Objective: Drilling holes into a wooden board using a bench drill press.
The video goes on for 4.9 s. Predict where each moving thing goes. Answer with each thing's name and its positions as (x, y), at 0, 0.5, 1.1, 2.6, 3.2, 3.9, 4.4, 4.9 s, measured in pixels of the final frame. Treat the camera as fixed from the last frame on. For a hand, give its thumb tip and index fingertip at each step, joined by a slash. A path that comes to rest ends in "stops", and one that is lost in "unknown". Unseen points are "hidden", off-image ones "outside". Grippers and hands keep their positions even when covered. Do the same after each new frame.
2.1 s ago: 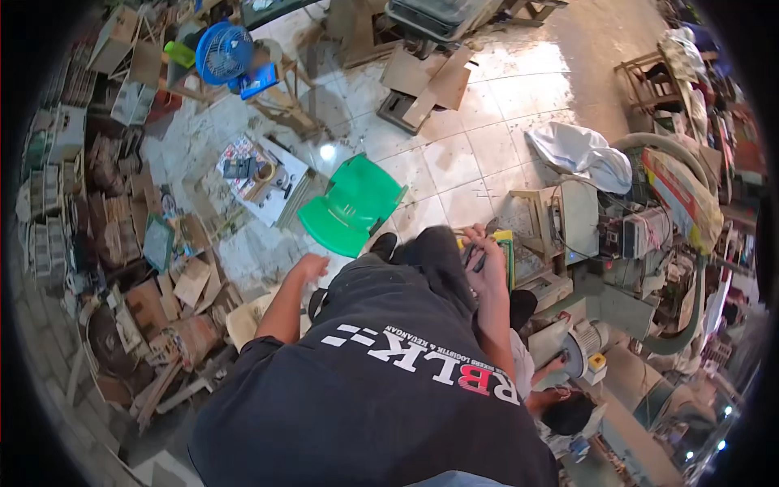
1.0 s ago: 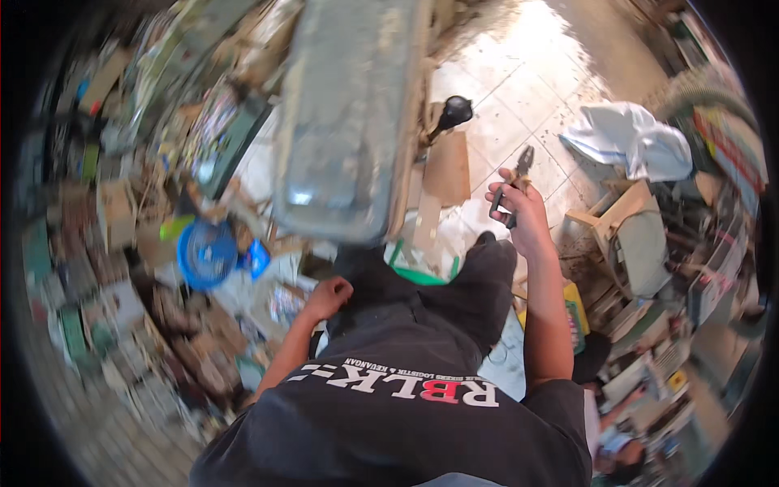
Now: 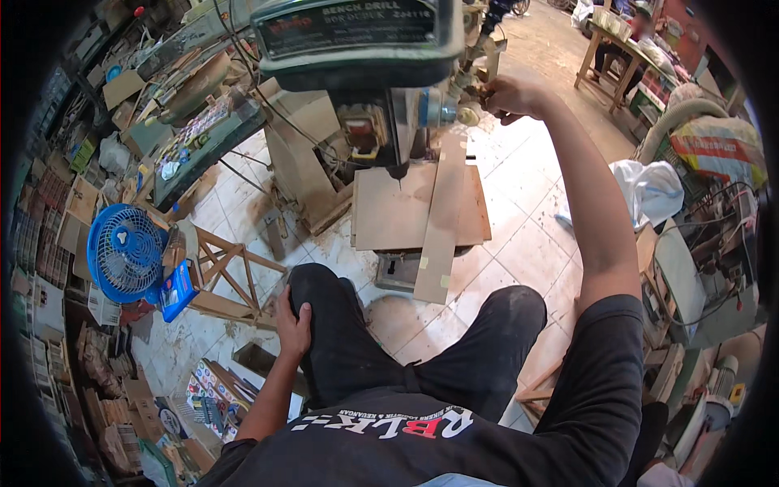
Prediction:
orange and black pliers: (478, 91) (481, 101) (494, 98) (496, 113) hidden hidden hidden hidden
left hand: (306, 304)/(289, 286) (311, 300)/(292, 283) (313, 300)/(294, 283) (497, 131)/(476, 112) (483, 80)/(487, 83) (481, 85)/(488, 84) (530, 184)/(510, 151) (526, 171)/(527, 169)
right hand: (489, 111)/(487, 109) (479, 99)/(479, 100) (471, 84)/(476, 85) (491, 99)/(483, 92) (494, 72)/(478, 64) (497, 83)/(496, 76) (479, 99)/(481, 95) (485, 89)/(484, 82)

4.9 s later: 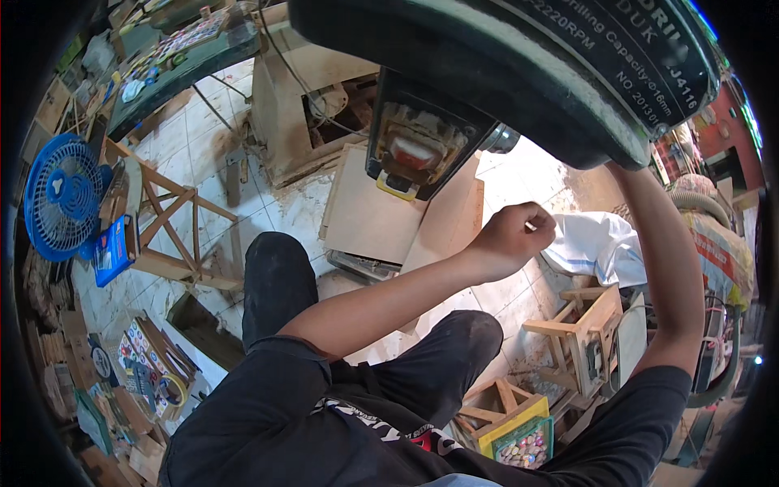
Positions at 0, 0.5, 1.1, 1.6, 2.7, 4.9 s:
orange and black pliers: hidden (520, 142) (519, 252) (446, 265) (426, 243) (445, 244)
long taped wooden board: (441, 225) (441, 225) (417, 228) (350, 203) (316, 175) (310, 172)
left hand: (552, 232)/(550, 225) (500, 292)/(501, 287) (409, 271)/(407, 244) (333, 221)/(349, 191) (328, 197)/(342, 168) (364, 197)/(377, 177)
right hand: (542, 115)/(540, 104) (533, 126)/(525, 117) (535, 244)/(506, 239) (451, 279)/(456, 254) (427, 219)/(420, 208) unknown

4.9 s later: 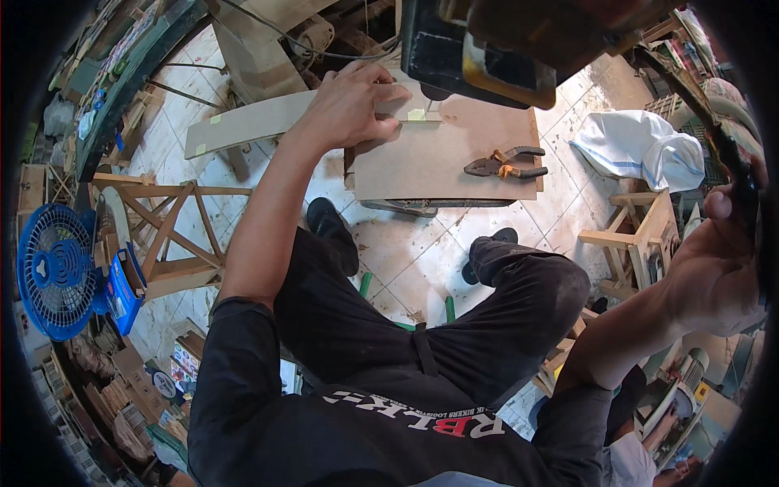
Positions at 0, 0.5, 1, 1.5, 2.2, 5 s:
long taped wooden board: (310, 113) (310, 113) (310, 113) (312, 112) (311, 113) (364, 124)
drill press feed lever with black grip: hidden (712, 138) (704, 145) (686, 159) (627, 172) hidden
left hand: (389, 125)/(398, 99) (389, 126)/(399, 98) (389, 124)/(399, 99) (388, 125)/(400, 100) (389, 126)/(398, 98) (387, 147)/(379, 107)

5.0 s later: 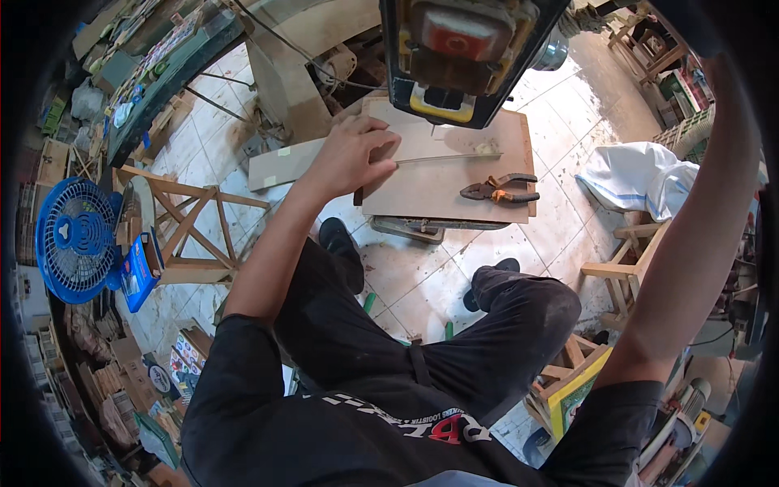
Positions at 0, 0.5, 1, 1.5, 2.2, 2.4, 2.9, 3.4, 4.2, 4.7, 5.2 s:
long taped wooden board: (375, 149) (401, 149) (403, 149) (403, 150) (405, 150) (405, 150) (404, 150) (404, 150) (406, 149) (405, 148) (419, 133)
drill press feed lever with black grip: hidden hidden hidden (670, 102) (653, 134) (653, 140) (647, 148) (612, 171) (565, 176) (654, 30) (668, 84)
left hand: (394, 170)/(389, 134) (408, 170)/(409, 140) (413, 171)/(411, 148) (415, 173)/(412, 149) (415, 173)/(412, 151) (414, 173)/(412, 151) (414, 173)/(413, 151) (414, 174)/(413, 151) (416, 173)/(415, 144) (392, 169)/(394, 138) (414, 146)/(415, 119)

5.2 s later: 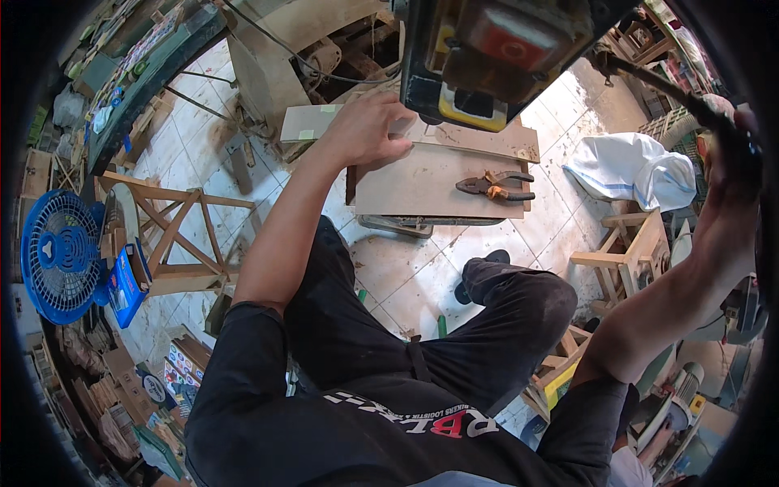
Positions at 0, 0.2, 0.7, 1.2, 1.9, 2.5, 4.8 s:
long taped wooden board: (411, 128) (413, 128) (412, 128) (413, 130) (414, 129) (415, 129) (495, 151)
drill press feed lever with black grip: (682, 97) (677, 117) (670, 132) (659, 146) (603, 173) (560, 172) (673, 111)
left hand: (407, 142)/(407, 114) (408, 143)/(407, 115) (409, 145)/(407, 119) (408, 145)/(403, 117) (407, 144)/(403, 120) (407, 144)/(407, 122) (414, 171)/(404, 128)

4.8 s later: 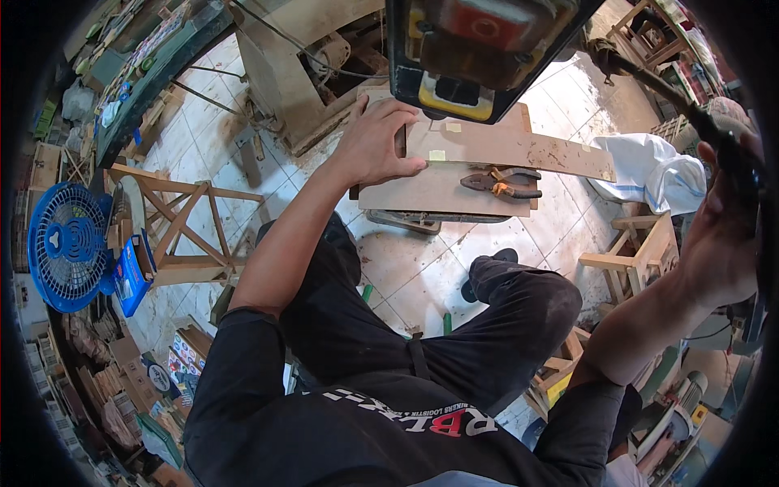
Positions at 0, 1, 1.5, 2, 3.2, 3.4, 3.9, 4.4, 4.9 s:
long taped wooden board: (502, 147) (502, 147) (502, 147) (501, 147) (504, 147) (483, 149) (478, 145) (439, 203) (455, 217)
drill press feed lever with black grip: (682, 105) (663, 142) (651, 153) (602, 171) (605, 12) hidden hidden hidden hidden
left hand: (420, 166)/(410, 123) (419, 165)/(410, 122) (418, 165)/(411, 122) (418, 165)/(410, 122) (410, 165)/(404, 117) (376, 169)/(374, 123) (352, 177)/(345, 143) (283, 207)/(286, 184) (271, 208)/(297, 180)

